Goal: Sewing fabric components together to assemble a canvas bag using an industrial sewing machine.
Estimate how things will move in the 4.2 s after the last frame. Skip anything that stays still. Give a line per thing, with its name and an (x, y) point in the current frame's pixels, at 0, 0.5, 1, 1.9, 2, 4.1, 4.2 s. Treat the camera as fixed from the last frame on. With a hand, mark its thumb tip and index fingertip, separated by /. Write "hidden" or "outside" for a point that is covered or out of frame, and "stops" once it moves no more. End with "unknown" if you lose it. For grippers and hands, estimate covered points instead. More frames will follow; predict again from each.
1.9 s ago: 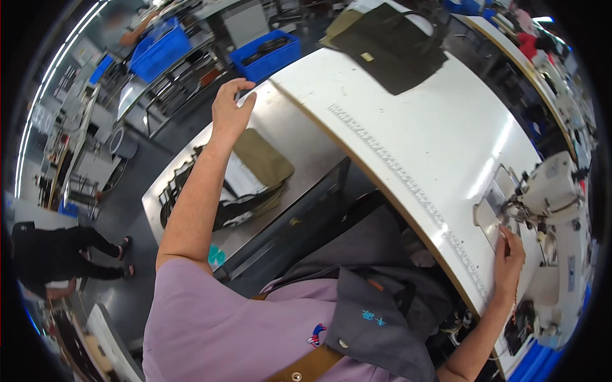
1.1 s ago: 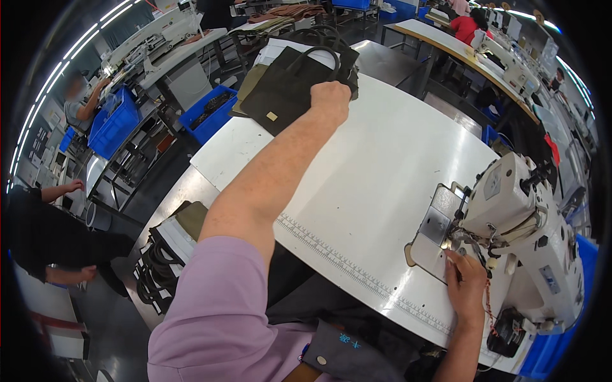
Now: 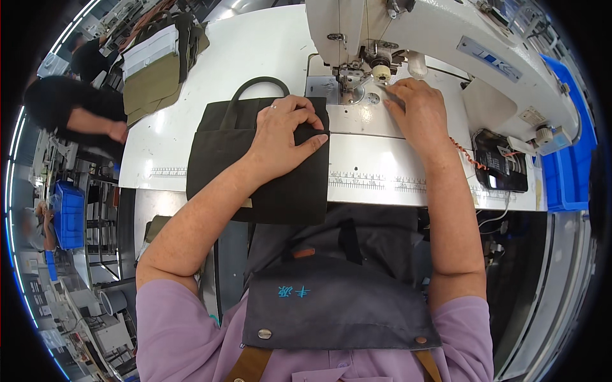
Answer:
dark olive canvas bag panel with handle: (258, 159) (268, 157) (271, 158) (270, 158) (270, 158) (276, 149) (278, 147)
thread snips on orange cord: (394, 96) (373, 107) (360, 131) (359, 128) (359, 128) (383, 119) (380, 118)
left hand: (319, 139)/(313, 128) (330, 135)/(322, 129) (327, 149)/(328, 138) (329, 133)/(321, 131) (329, 133)/(321, 132) (330, 134)/(331, 119) (330, 134)/(331, 119)
right hand: (389, 104)/(390, 90) (374, 103)/(371, 95) (360, 138)/(358, 126) (363, 134)/(363, 127) (362, 134)/(362, 128) (404, 152)/(406, 133) (394, 146)/(395, 127)

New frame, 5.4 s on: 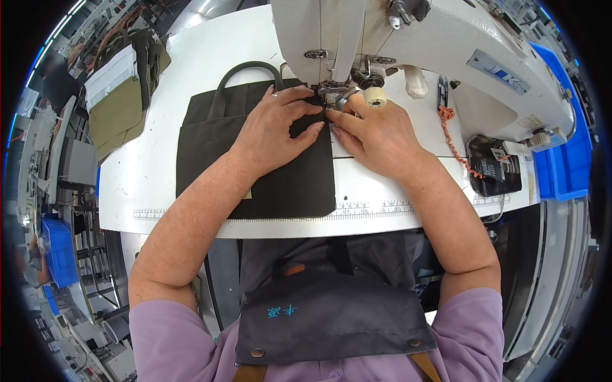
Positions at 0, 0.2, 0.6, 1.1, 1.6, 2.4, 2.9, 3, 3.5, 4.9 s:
dark olive canvas bag panel with handle: (256, 150) (256, 147) (256, 146) (256, 143) (258, 138) (262, 141) (261, 137) stops
thread snips on orange cord: (443, 93) (443, 93) (443, 93) (443, 93) (443, 93) (426, 85) (387, 98) (378, 104) (368, 124) (351, 129)
left hand: (313, 125)/(315, 107) (314, 122)/(315, 104) (314, 120)/(315, 103) (314, 117)/(313, 100) (313, 111)/(307, 98) (300, 186)/(316, 147) (308, 184)/(314, 151) (310, 188)/(317, 150) (292, 182)/(310, 153) (281, 178)/(320, 128)
right hand: (339, 131)/(335, 117) (341, 128)/(337, 116) (344, 124)/(345, 117) (349, 119)/(351, 116) (354, 115)/(356, 112) (418, 79)/(426, 76) (392, 93)/(386, 88) (377, 96)/(373, 90) (348, 127)/(349, 110) (345, 124)/(345, 122)

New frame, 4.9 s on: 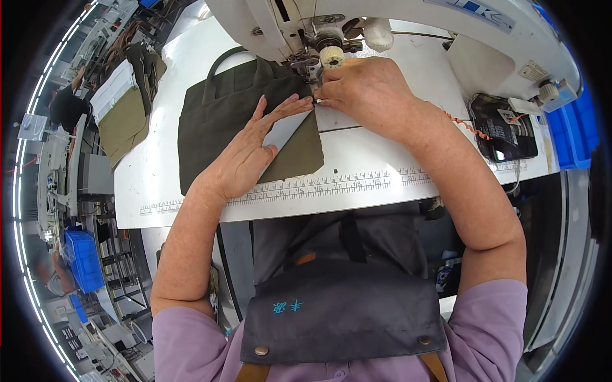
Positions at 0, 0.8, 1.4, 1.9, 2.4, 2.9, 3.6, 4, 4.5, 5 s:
dark olive canvas bag panel with handle: (248, 120) (250, 122) (249, 122) (246, 122) (245, 107) (244, 106) (243, 106) (245, 106) (241, 104) (238, 105)
thread snips on orange cord: (333, 100) (334, 100) (335, 97) (340, 119) (340, 111) (347, 130) (350, 133) (348, 130) (337, 131) (334, 123)
left hand: (271, 159)/(307, 105) (273, 147)/(307, 108) (293, 161)/(311, 111) (303, 168)/(311, 114) (297, 145)/(311, 91) (299, 144)/(307, 117) (297, 145)/(304, 133) (295, 148)/(300, 140) (298, 140)/(297, 131) (299, 133)/(295, 133)
right hand: (333, 99)/(333, 97) (328, 99)/(331, 99) (333, 105)/(332, 91) (343, 121)/(323, 105) (349, 115)/(322, 88) (345, 136)/(333, 127) (349, 143)/(331, 133) (347, 140)/(330, 128) (331, 131)/(319, 124) (330, 120)/(320, 115)

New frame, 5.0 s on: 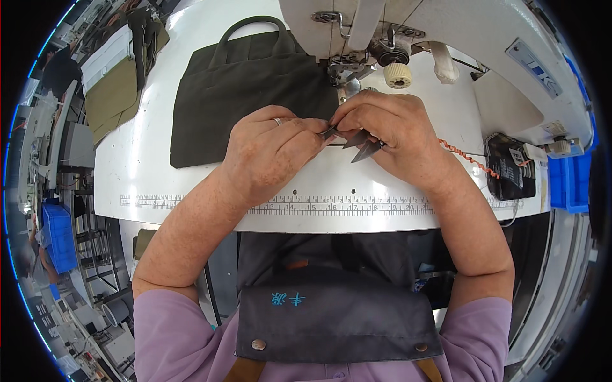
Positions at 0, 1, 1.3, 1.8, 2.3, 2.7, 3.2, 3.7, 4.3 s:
dark olive canvas bag panel with handle: (252, 97) (252, 98) (254, 97) (253, 97) (250, 74) (248, 68) (239, 150) (250, 161) (249, 161)
thread snips on orange cord: (368, 143) (364, 152) (357, 162) (367, 158) (362, 116) (373, 117) (366, 114) (364, 113) (371, 103)
left hand: (316, 140)/(315, 141) (317, 137)/(316, 133) (286, 151)/(321, 137) (284, 154)/(330, 143) (291, 102)/(329, 94) (283, 87)/(327, 80) (309, 125)/(319, 95) (312, 135)/(331, 98) (318, 130)/(329, 97)
right hand: (352, 133)/(347, 126) (352, 136)/(344, 127) (349, 149)/(343, 139) (356, 154)/(344, 142) (361, 128)/(343, 96) (364, 121)/(350, 94) (359, 119)/(344, 92) (357, 118)/(342, 93) (369, 107)/(359, 87)

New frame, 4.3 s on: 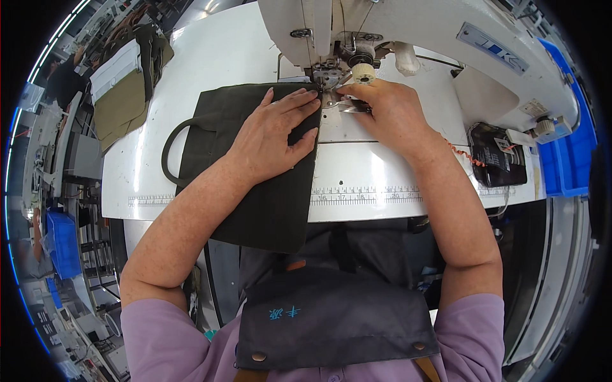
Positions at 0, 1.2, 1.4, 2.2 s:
dark olive canvas bag panel with handle: (249, 162) (259, 164) (261, 169) (265, 167)
thread snips on orange cord: (356, 105) (386, 88) (399, 91) (399, 91)
left hand: (309, 133)/(318, 103) (325, 170)/(321, 119) (312, 240)/(321, 185) (310, 234)/(326, 213)
right hand: (355, 110)/(345, 92) (372, 96)/(378, 77) (367, 195)/(372, 191) (314, 228)/(324, 247)

